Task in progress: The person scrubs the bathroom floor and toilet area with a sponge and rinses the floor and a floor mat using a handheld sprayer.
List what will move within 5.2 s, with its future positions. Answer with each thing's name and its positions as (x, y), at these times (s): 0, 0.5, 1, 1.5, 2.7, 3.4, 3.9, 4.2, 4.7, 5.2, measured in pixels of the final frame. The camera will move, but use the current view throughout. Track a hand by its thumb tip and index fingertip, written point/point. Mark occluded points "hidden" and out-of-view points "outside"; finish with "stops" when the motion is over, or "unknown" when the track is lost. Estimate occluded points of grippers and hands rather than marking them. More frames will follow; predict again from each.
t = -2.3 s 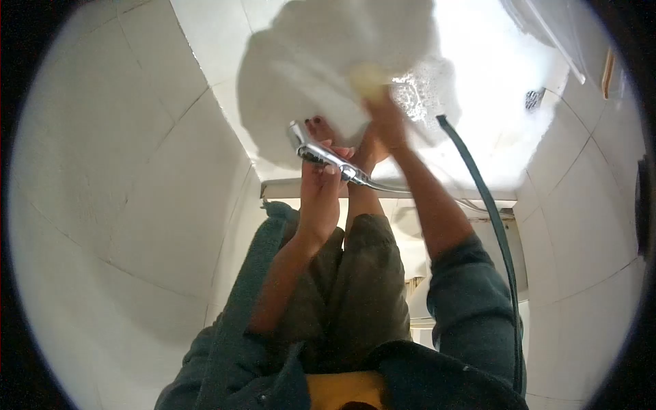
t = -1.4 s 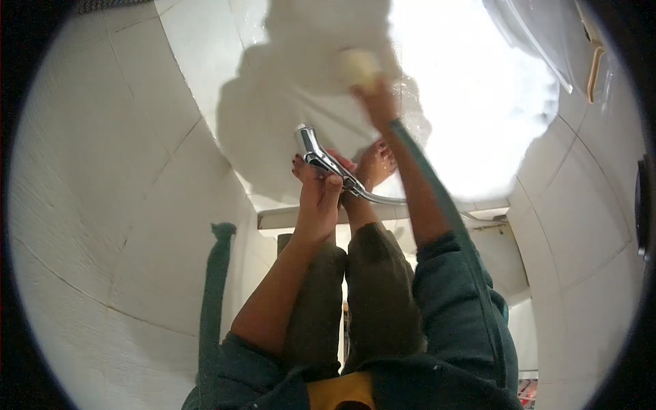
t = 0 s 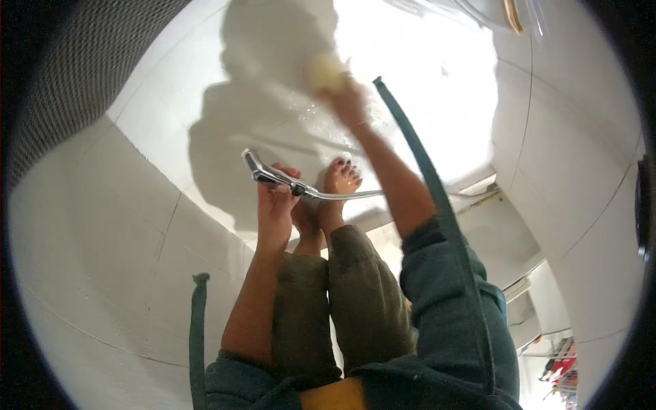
pale yellow scrub brush: (326, 74) (429, 85) (467, 136) (452, 255) (375, 214) (399, 196) (390, 160) (292, 232) (265, 252) (346, 231)
chrome handheld sprayer with hose: (265, 173) (373, 140) (453, 155) (532, 203) (412, 195) (429, 218) (429, 215) (433, 211) (422, 209) (438, 203)
left hand: (284, 182)/(280, 163) (382, 156)/(375, 138) (458, 172)/(446, 156) (515, 221)/(520, 201) (403, 196)/(414, 192) (418, 217)/(432, 214) (422, 213)/(433, 212) (424, 211)/(434, 207) (417, 209)/(427, 206) (434, 202)/(442, 199)
right hand: (329, 85)/(342, 80) (420, 102)/(428, 97) (468, 140)/(465, 139) (455, 255)/(449, 254) (368, 216)/(364, 220) (388, 194)/(388, 202) (377, 165)/(370, 174) (307, 224)/(293, 231) (273, 249)/(260, 256) (350, 226)/(343, 235)

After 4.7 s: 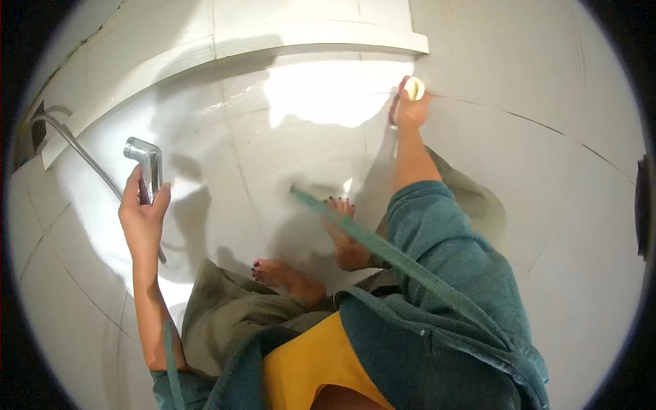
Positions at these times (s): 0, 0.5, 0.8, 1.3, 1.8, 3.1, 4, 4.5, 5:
pale yellow scrub brush: (412, 90) (284, 70) (99, 153) (93, 161) (102, 167) (155, 253) (250, 128) (178, 121) (110, 166)
chrome handheld sprayer with hose: (149, 167) (130, 194) (70, 247) (77, 323) (87, 351) (92, 331) (84, 319) stops
left hand: (162, 181)/(141, 165) (146, 217)/(125, 194) (84, 253)/(70, 242) (92, 329)/(80, 323) (99, 353)/(88, 349) (102, 334)/(87, 328) (96, 320)/(83, 314) stops
right hand: (400, 86)/(421, 89) (274, 81)/(292, 60) (122, 146)/(117, 124) (113, 151)/(107, 128) (115, 160)/(106, 138) (178, 239)/(162, 231) (232, 139)/(255, 118) (167, 131)/(185, 112) (128, 167)/(130, 150)

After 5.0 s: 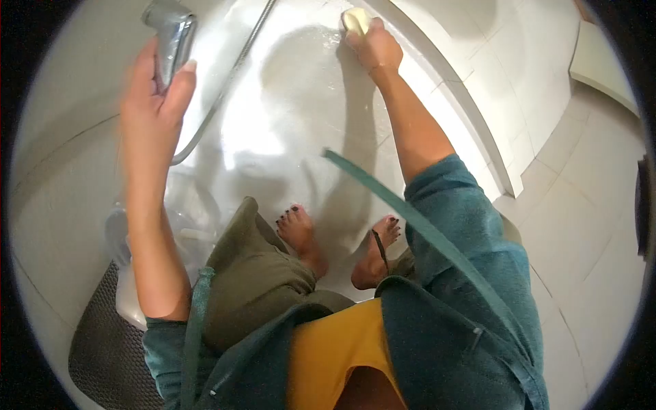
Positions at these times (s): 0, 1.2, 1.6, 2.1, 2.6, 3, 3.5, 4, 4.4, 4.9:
pale yellow scrub brush: (356, 23) (208, 113) (208, 127) (253, 62) (316, 87) stops
chrome handheld sprayer with hose: (173, 41) (87, 111) (72, 97) (97, 80) (230, 34) (263, 124) (258, 120) (251, 71) (259, 65) (119, 179)
left hand: (189, 56)/(162, 34) (96, 106)/(74, 89) (89, 105)/(62, 97) (114, 90)/(90, 75) (274, 40)/(254, 50) (298, 132)/(296, 141) (293, 137)/(292, 140) (294, 92)/(293, 75) (200, 81)/(215, 77) (126, 121)/(131, 124)
right hand: (339, 39)/(351, 34) (214, 115)/(217, 109) (215, 119)/(215, 109) (259, 81)/(266, 66) (262, 20)/(253, 27) (223, 43)/(214, 54) (223, 73)/(236, 70) (249, 59)/(255, 85) (247, 35)/(246, 80) (104, 182)/(131, 183)

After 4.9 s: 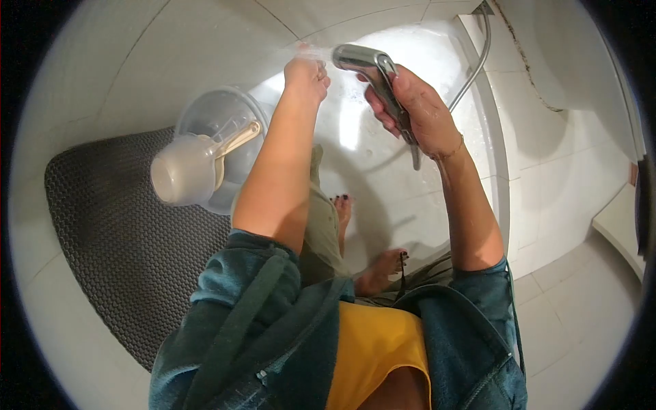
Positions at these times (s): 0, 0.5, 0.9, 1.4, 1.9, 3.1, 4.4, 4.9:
chrome handheld sprayer with hose: (377, 77) (431, 29) (492, 70) (504, 68) (485, 79) (477, 330) (462, 324) (482, 314)
left hand: (313, 45)/(318, 50) (343, 40)/(340, 44) (363, 39)/(357, 43) (386, 39)/(383, 42) (414, 57)/(405, 61) (390, 241)/(387, 240) (438, 196)/(431, 187) (416, 206)/(410, 201)
right hand: (393, 73)/(360, 83) (440, 33)/(416, 47) (500, 65)/(484, 72) (512, 62)/(494, 66) (485, 72)/(483, 83) (476, 337)/(480, 332) (472, 323)/(473, 323) (483, 319)/(485, 318)

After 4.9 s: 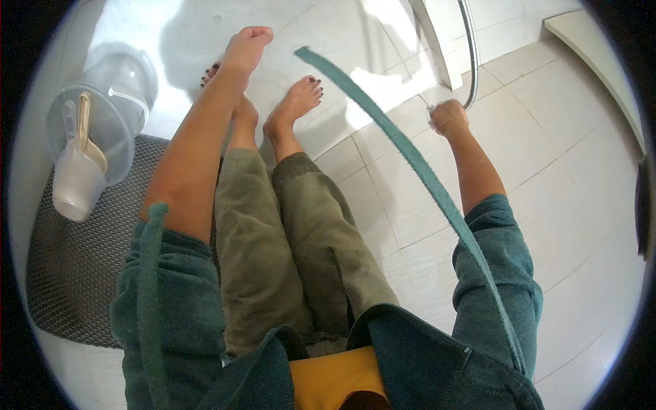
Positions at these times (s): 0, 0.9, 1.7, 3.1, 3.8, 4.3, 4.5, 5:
chrome handheld sprayer with hose: (434, 114) (401, 122) (400, 77) (318, 150) (338, 139) (362, 87) (385, 69) (415, 45)
left hand: (273, 28)/(269, 28) (266, 35)/(265, 35) (254, 37)/(255, 36) (179, 48)/(186, 43) (190, 33)/(197, 28) (173, 20)/(181, 15) (174, 10)/(180, 8) outside
right hand: (437, 118)/(439, 117) (406, 131)/(415, 123) (403, 91)/(412, 77) (330, 147)/(334, 142) (336, 136)/(340, 130) (371, 84)/(378, 80) (398, 55)/(398, 44) (443, 64)/(430, 29)

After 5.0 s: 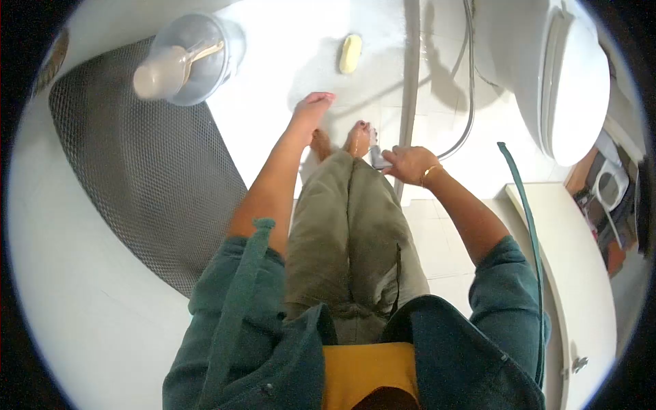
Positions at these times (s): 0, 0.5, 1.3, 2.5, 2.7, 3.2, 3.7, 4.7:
chrome handheld sprayer with hose: (379, 159) (312, 176) (281, 252) (303, 242) (293, 231) (276, 207) (265, 184) (313, 184)
dark gray mesh floor mat: (149, 169) (149, 169) (149, 169) (195, 277) (194, 277) (195, 271) (200, 271) (210, 292)
left hand: (334, 94)/(333, 94) (288, 128)/(289, 122) (237, 211)/(233, 206) (148, 283)/(150, 286) (147, 284)/(148, 285) (158, 270)/(149, 278) (171, 267)/(154, 276) (199, 253)/(179, 258)
right hand: (385, 171)/(390, 156) (323, 195)/(317, 169) (289, 254)/(278, 239) (311, 242)/(300, 235) (301, 232)/(291, 223) (282, 212)/(276, 197) (268, 190)/(269, 174) (318, 193)/(321, 178)

